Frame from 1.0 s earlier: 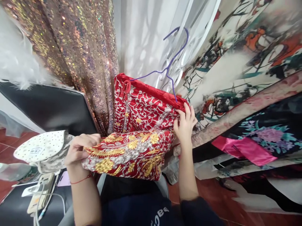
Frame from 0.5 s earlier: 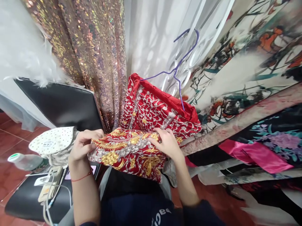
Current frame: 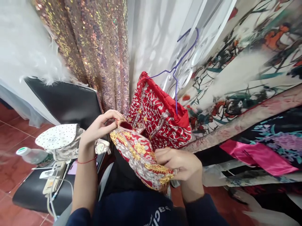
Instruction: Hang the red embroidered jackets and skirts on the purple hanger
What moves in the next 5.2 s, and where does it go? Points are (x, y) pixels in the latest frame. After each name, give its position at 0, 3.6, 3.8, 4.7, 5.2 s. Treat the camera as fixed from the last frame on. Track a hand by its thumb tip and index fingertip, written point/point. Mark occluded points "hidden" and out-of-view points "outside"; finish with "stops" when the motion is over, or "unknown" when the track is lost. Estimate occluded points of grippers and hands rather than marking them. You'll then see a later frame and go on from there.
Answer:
red jacket with gold embroidery: (141, 157) (70, 101) (64, 99) (61, 98) (61, 98)
red embroidered skirt: (158, 116) (158, 116) (131, 118) (171, 112) (170, 116)
left hand: (120, 124)/(119, 125) (75, 84)/(80, 82) (83, 84)/(89, 81) (141, 97)/(133, 103) (140, 98)/(131, 108)

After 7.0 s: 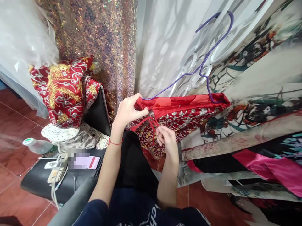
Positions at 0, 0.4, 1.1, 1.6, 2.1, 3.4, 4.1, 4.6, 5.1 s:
red embroidered skirt: (177, 121) (175, 120) (178, 120) (178, 122) (178, 122) (168, 119) (167, 125) (170, 132) (160, 135)
left hand: (146, 109)/(141, 107) (150, 112)/(140, 108) (155, 110)/(138, 108) (154, 103)/(148, 97) (164, 93)/(145, 103) (151, 102)/(145, 94) (141, 87)/(139, 78) (160, 135)/(158, 103) (164, 129)/(168, 116)
right hand: (159, 127)/(158, 134) (167, 130)/(167, 137) (152, 111)/(154, 113) (146, 107)/(144, 113) (145, 108)/(143, 113) (207, 120)/(210, 118) (211, 137)/(210, 135) (211, 145)/(210, 145) (185, 158)/(183, 158)

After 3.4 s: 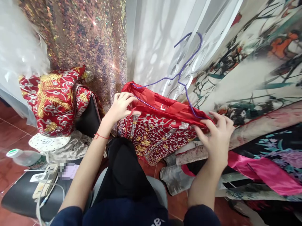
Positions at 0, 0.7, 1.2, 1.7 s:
red embroidered skirt: (158, 124) (158, 131) (163, 137) (154, 142)
left hand: (140, 109)/(135, 102) (132, 95)/(130, 87) (152, 141)/(149, 109) (155, 134)/(158, 122)
right hand: (192, 125)/(196, 123) (198, 141)/(196, 139) (198, 149)/(197, 148) (174, 163)/(171, 163)

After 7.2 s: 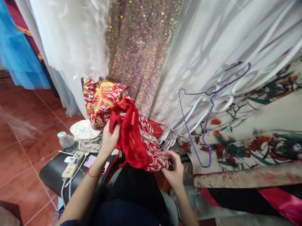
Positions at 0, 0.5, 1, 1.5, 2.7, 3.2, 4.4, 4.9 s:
red embroidered skirt: (138, 137) (167, 144) (164, 151) (177, 152) (198, 152) (194, 143) (181, 135) (176, 128)
purple wire hanger: (210, 96) (210, 96) (210, 96) (210, 96) (222, 92) (224, 94) hidden (231, 94)
left hand: (127, 123)/(127, 120) (155, 117)/(154, 120) (151, 108)/(150, 110) unknown
right hand: (162, 161)/(168, 151) (180, 179)/(169, 176) (193, 189)/(185, 187) (224, 184)/(215, 180) (250, 169)/(240, 165) (234, 128)/(225, 128) (215, 126)/(211, 124) (215, 129)/(211, 126)

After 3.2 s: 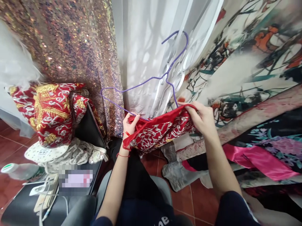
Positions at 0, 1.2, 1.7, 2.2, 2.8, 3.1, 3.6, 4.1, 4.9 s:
red embroidered skirt: (159, 131) (148, 126) (141, 120) (151, 123) (155, 119) (154, 123) (152, 123) (150, 122) (158, 118)
right hand: (186, 106)/(181, 108) (173, 108)/(171, 106) (173, 112)/(171, 109) (180, 113)/(181, 111) (200, 104)/(197, 104) (158, 115)/(161, 105) (143, 92)/(139, 93) (137, 88)/(137, 90) (127, 126)/(126, 126)

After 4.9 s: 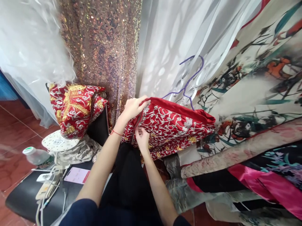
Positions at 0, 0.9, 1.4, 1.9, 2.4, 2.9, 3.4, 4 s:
red embroidered skirt: (168, 127) (170, 127) (170, 128) (170, 128) (175, 130) (174, 128) (173, 129) (174, 131)
left hand: (149, 101)/(148, 102) (150, 104)/(149, 106) (151, 103)/(150, 104) (151, 104)/(151, 105) (150, 107)/(151, 107) (150, 107)/(151, 107) (150, 104)/(150, 100) (136, 136)/(138, 132)

